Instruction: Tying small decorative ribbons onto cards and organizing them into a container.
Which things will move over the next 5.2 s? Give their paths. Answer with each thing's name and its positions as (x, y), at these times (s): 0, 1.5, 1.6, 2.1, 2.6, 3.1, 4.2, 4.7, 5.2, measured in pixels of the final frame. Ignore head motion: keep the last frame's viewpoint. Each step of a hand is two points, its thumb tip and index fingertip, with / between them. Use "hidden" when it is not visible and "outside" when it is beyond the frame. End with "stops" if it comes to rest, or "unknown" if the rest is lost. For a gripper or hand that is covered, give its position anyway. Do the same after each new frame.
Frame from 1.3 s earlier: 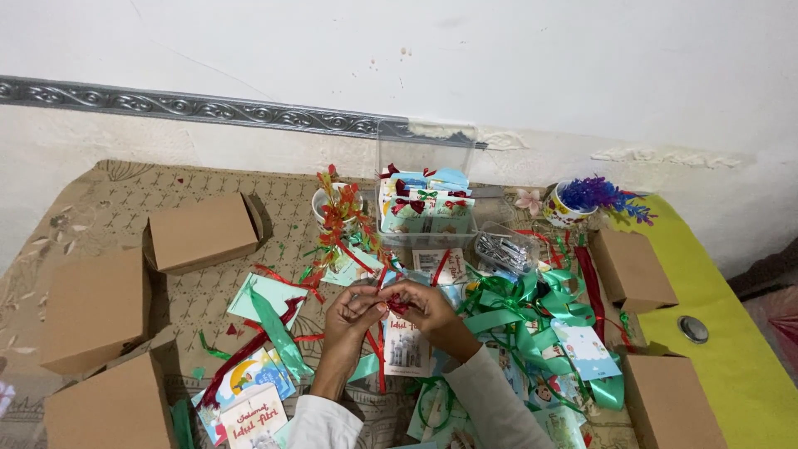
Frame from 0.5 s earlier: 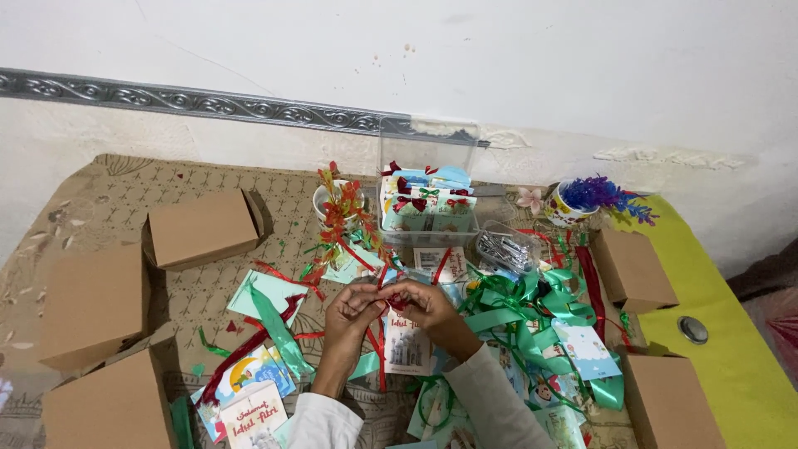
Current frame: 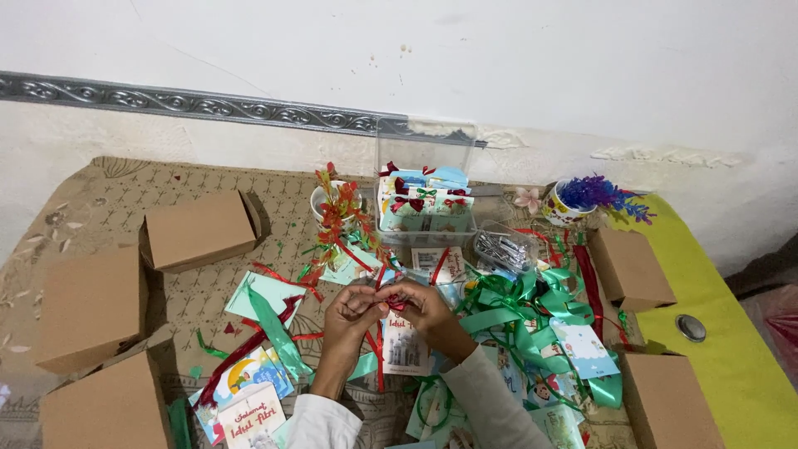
left hand: (383, 310)/(374, 292) (381, 309)/(368, 304) (381, 308)/(369, 304) (381, 308)/(372, 302) (380, 307)/(374, 298) (384, 308)/(382, 298) stops
right hand: (401, 317)/(380, 299) (394, 313)/(385, 302) (388, 311)/(384, 302) (394, 311)/(388, 297) (387, 307)/(389, 293) (390, 308)/(392, 294) (392, 311)/(394, 308) stops

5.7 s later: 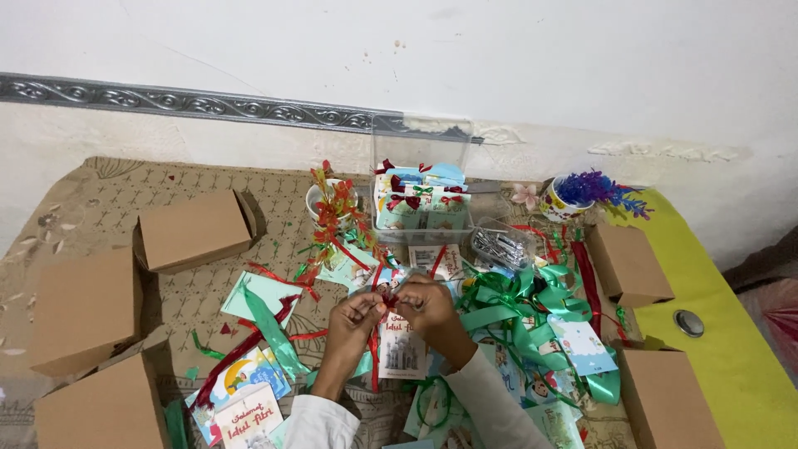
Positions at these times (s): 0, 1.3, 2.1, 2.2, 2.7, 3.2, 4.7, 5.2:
small red ribbon bow: (390, 301) (403, 294) (392, 301) (392, 302) (395, 295) (405, 287) (384, 302) (388, 299)
white Idul Fitri card with mosque picture: (401, 344) (401, 344) (395, 340) (394, 339) (398, 335) (398, 327) (392, 323) (393, 323)
left hand: (385, 309)/(387, 303) (401, 334)/(395, 310) (386, 312)/(382, 300) (388, 314)/(379, 293) (395, 319)/(388, 295) (395, 314)/(378, 301) (386, 312)/(376, 294) (387, 314)/(380, 285)
right hand: (398, 308)/(399, 303) (411, 300)/(408, 295) (395, 309)/(394, 298) (396, 310)/(394, 298) (399, 303)/(397, 296) (405, 295)/(402, 288) (395, 297)/(393, 296) (401, 293)/(403, 285)

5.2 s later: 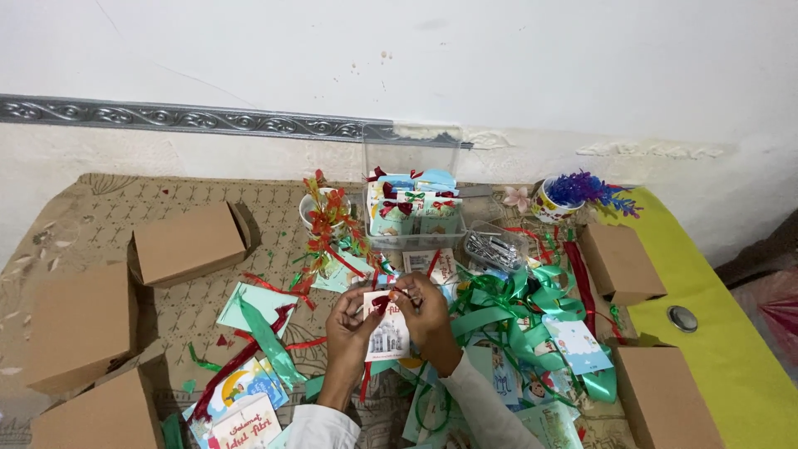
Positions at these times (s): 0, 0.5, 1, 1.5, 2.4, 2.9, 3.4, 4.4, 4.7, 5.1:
left hand: (381, 319)/(372, 290) (379, 308)/(370, 294) (378, 310)/(369, 295) (379, 311)/(371, 296) (371, 307)/(365, 292) (368, 306)/(362, 292) (371, 310)/(365, 294) (367, 307)/(361, 287) (364, 308)/(358, 288) (373, 313)/(366, 289)
right hand: (394, 297)/(395, 288) (389, 300)/(390, 293) (388, 303)/(390, 291) (390, 305)/(388, 286) (406, 289)/(394, 280) (385, 305)/(381, 293) (389, 311)/(376, 299) (386, 305)/(376, 292) (386, 309)/(380, 299) (395, 310)/(380, 303)

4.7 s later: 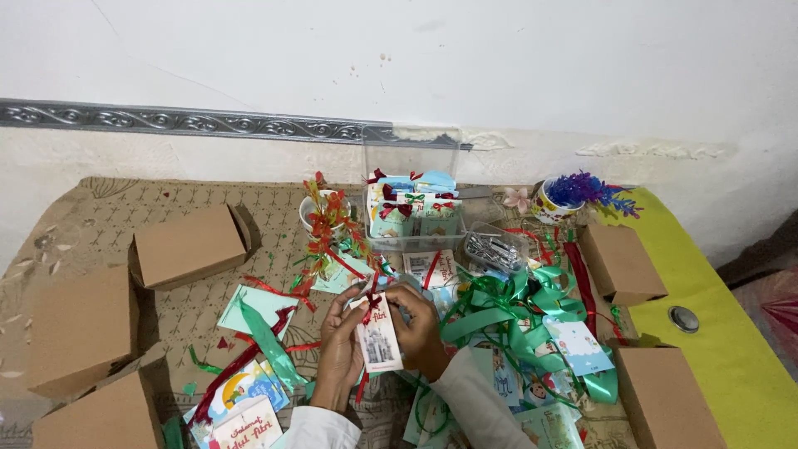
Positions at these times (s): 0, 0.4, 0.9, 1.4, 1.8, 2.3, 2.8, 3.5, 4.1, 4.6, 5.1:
right hand: (384, 310)/(378, 300) (394, 311)/(379, 304) (384, 303)/(378, 297) (380, 311)/(376, 296) (382, 315)/(374, 297) (386, 312)/(372, 307) (371, 324)/(371, 301) (378, 315)/(375, 303) (374, 324)/(370, 303) (380, 315)/(376, 303) (388, 304)/(385, 298)

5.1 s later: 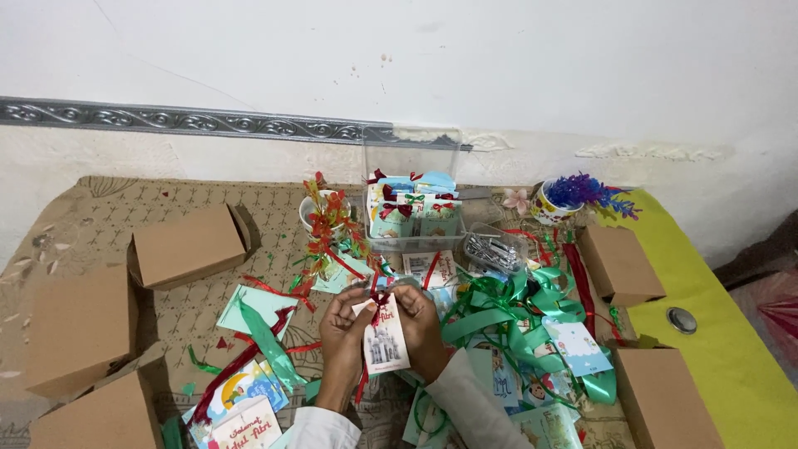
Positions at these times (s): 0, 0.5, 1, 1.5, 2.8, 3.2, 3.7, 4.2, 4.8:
right hand: (387, 305)/(385, 299) (377, 315)/(374, 303) (380, 314)/(375, 304) (375, 323)/(369, 302) (391, 338)/(371, 324) (400, 307)/(386, 299) (386, 312)/(381, 315) (385, 311)/(393, 316) (395, 304)/(389, 299)

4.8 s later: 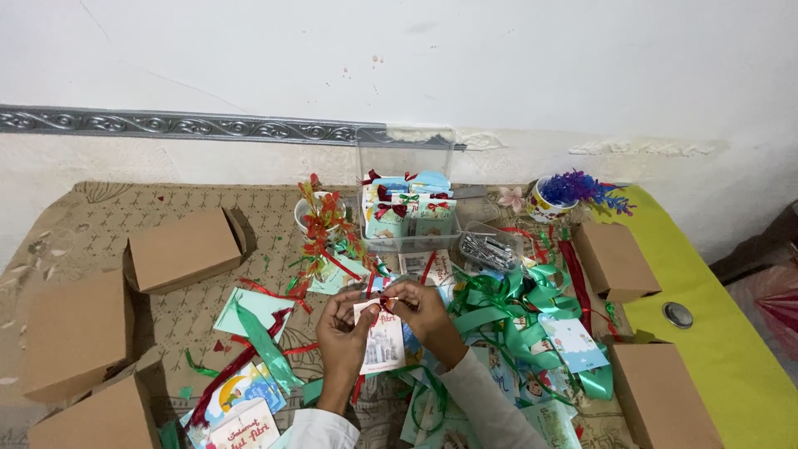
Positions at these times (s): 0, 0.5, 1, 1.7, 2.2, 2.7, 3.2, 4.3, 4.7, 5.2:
small red ribbon bow: (380, 304) (374, 305) (379, 304) (379, 311) (380, 308) (384, 301) (393, 294) (416, 252) (452, 186) (426, 200)
white Idul Fitri card with mosque picture: (382, 337) (379, 331) (379, 332) (383, 336) (385, 335) (389, 328) (391, 322) (408, 265) (442, 199) (421, 214)
left hand: (375, 311)/(360, 294) (369, 313)/(356, 291) (371, 314)/(355, 296) (364, 312)/(361, 297) (367, 312)/(361, 298) (377, 318)/(371, 294) (383, 324)/(377, 295) (360, 304)/(359, 289) (359, 299)/(359, 286) (356, 298)/(358, 285)
right hand: (390, 306)/(385, 301) (386, 301)/(383, 298) (396, 293)/(384, 284) (390, 309)/(387, 299) (389, 304)/(386, 299) (396, 299)/(394, 290) (404, 293)/(403, 284) (424, 284)/(422, 277) (461, 207)/(467, 217) (442, 213)/(444, 226)

